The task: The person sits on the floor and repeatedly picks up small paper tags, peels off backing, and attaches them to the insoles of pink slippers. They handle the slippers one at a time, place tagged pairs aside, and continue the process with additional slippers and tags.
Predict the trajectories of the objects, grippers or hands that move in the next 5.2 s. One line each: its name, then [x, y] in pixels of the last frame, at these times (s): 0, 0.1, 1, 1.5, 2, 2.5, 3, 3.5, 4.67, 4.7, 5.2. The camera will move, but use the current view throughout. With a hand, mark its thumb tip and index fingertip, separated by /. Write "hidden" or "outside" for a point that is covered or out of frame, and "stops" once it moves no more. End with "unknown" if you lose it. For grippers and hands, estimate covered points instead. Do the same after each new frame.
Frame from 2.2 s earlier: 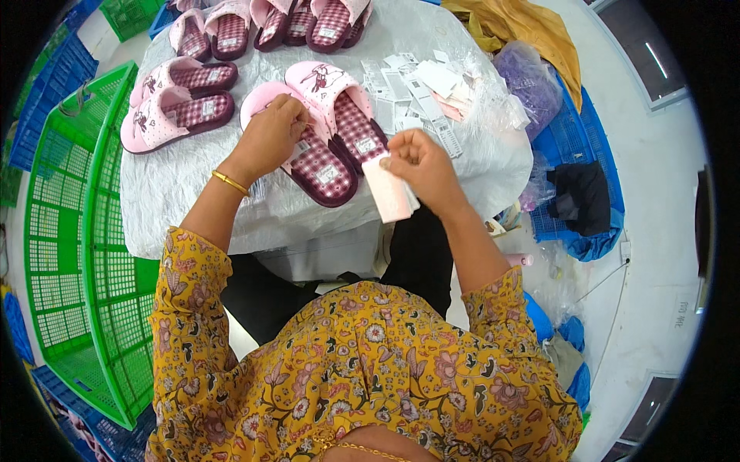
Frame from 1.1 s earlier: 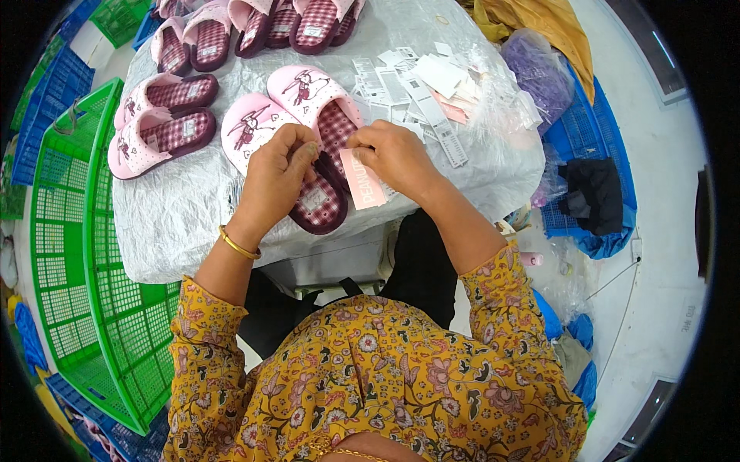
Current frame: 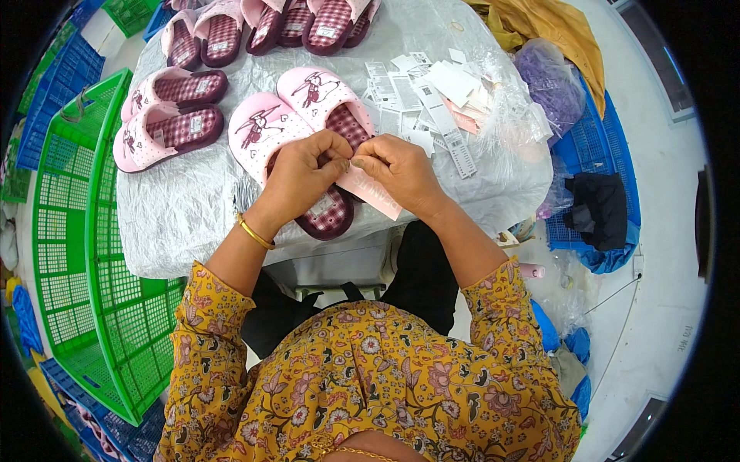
pair of pink slippers: [304, 136] [304, 136] [304, 136] [304, 136] [324, 152] outside outside outside outside outside hidden
pair of pink slippers: [338, 23] [338, 23] [338, 23] [338, 23] [338, 23] [338, 23] [338, 23] [345, 11] [296, 152] [297, 153] [304, 156]
bundle of pink and white tags: [369, 191] [369, 191] [371, 198] [367, 185] [396, 42] hidden hidden hidden hidden hidden hidden
left hand: [342, 165]/[346, 158] [341, 166]/[343, 160] [341, 174]/[340, 169] [258, 154]/[254, 146] [243, 168]/[238, 163] [247, 175]/[241, 167] [246, 182]/[240, 172] [248, 179]/[240, 168] [218, 164]/[221, 157] [217, 162]/[220, 156] [214, 158]/[214, 152]
right hand: [358, 163]/[364, 158] [359, 163]/[366, 158] [358, 172]/[356, 165] [344, 167]/[350, 134] [349, 146]/[341, 109] outside outside [304, 19]/outside [300, 149]/[300, 129] [301, 152]/[302, 130] [437, 141]/[454, 119]

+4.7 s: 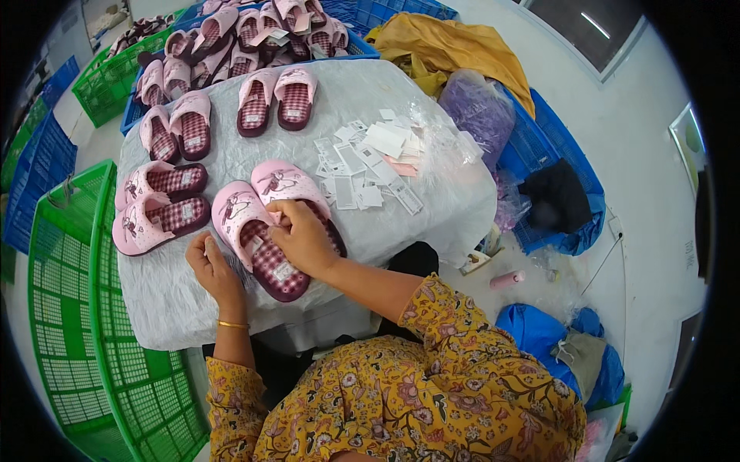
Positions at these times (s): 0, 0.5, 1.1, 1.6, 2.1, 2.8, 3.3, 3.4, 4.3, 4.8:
white barcode tag: hidden [379, 171] [376, 178] [380, 178] [378, 194] [386, 225] [386, 259] [383, 261] [375, 253] [361, 245]
pink paper tag: hidden hidden hidden hidden hidden hidden hidden [412, 165] [392, 165] [399, 192]
left hand: [209, 242]/[209, 237] [205, 239]/[203, 235] [219, 230]/[214, 216] [366, 215]/[362, 203] [379, 206]/[379, 212] [378, 248]/[375, 240] [378, 242]/[375, 243] [375, 240]/[374, 242] [371, 235]/[369, 237] [342, 217]/[347, 220]
right hand: [277, 224]/[274, 206] [385, 191]/[394, 169] [378, 197]/[392, 172] [386, 193]/[394, 189] [396, 206]/[397, 192] [394, 239]/[395, 221] [392, 244]/[394, 239] [390, 240]/[391, 235] [393, 158]/[394, 159] [403, 200]/[399, 192]

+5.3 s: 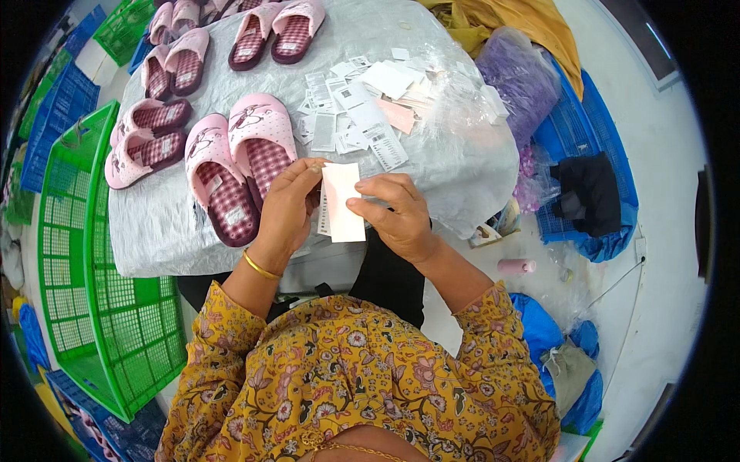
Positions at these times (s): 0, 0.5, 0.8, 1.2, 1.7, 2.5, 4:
white barcode tag: [325, 210] [333, 187] [369, 138] [429, 129] [428, 141] [432, 137] [377, 207]
pink paper tag: [345, 202] [360, 184] [394, 136] [454, 129] [450, 141] [454, 137] [370, 230]
thin plastic tag fastener: hidden hidden hidden hidden [460, 169] [487, 244] [382, 222]
left hand: [316, 170]/[329, 164] [341, 156]/[344, 155] [380, 108]/[383, 110] [445, 104]/[447, 106] [444, 120]/[446, 120] [448, 118]/[450, 119] [369, 211]/[370, 203]
right hand: [360, 211]/[353, 202] [396, 202]/[395, 190] [444, 181]/[450, 171] [458, 181]/[468, 174] [460, 175]/[463, 174] [481, 248]/[485, 250] [384, 220]/[392, 200]

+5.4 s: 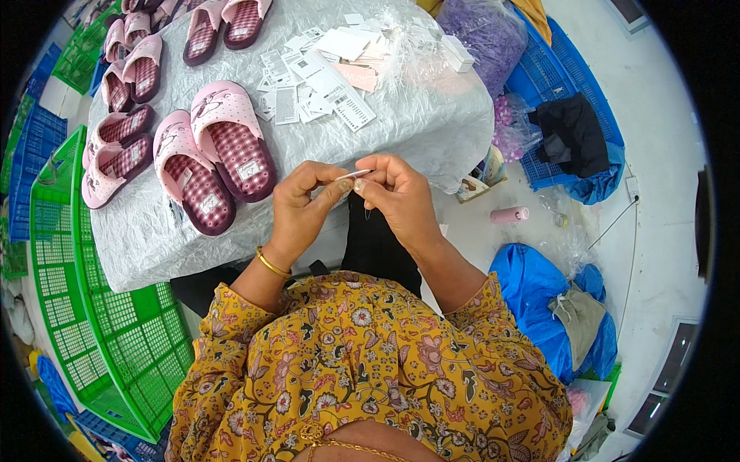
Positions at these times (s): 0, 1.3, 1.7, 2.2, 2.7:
white barcode tag: [353, 174] [342, 205] [344, 218] [342, 200] [348, 197]
pink paper tag: [353, 176] [342, 206] [349, 220] [347, 202] [354, 199]
thin plastic tag fastener: [367, 206] [333, 196] [338, 180] [352, 183] [365, 181]
left hand: [345, 185]/[344, 179] [324, 187]/[321, 186] [328, 166]/[322, 163] [270, 68]/[257, 52] [270, 74]/[262, 58]
right hand: [357, 184]/[358, 167] [342, 212]/[343, 201] [339, 182]/[341, 182] [352, 182]/[355, 183] [364, 183]/[366, 183]

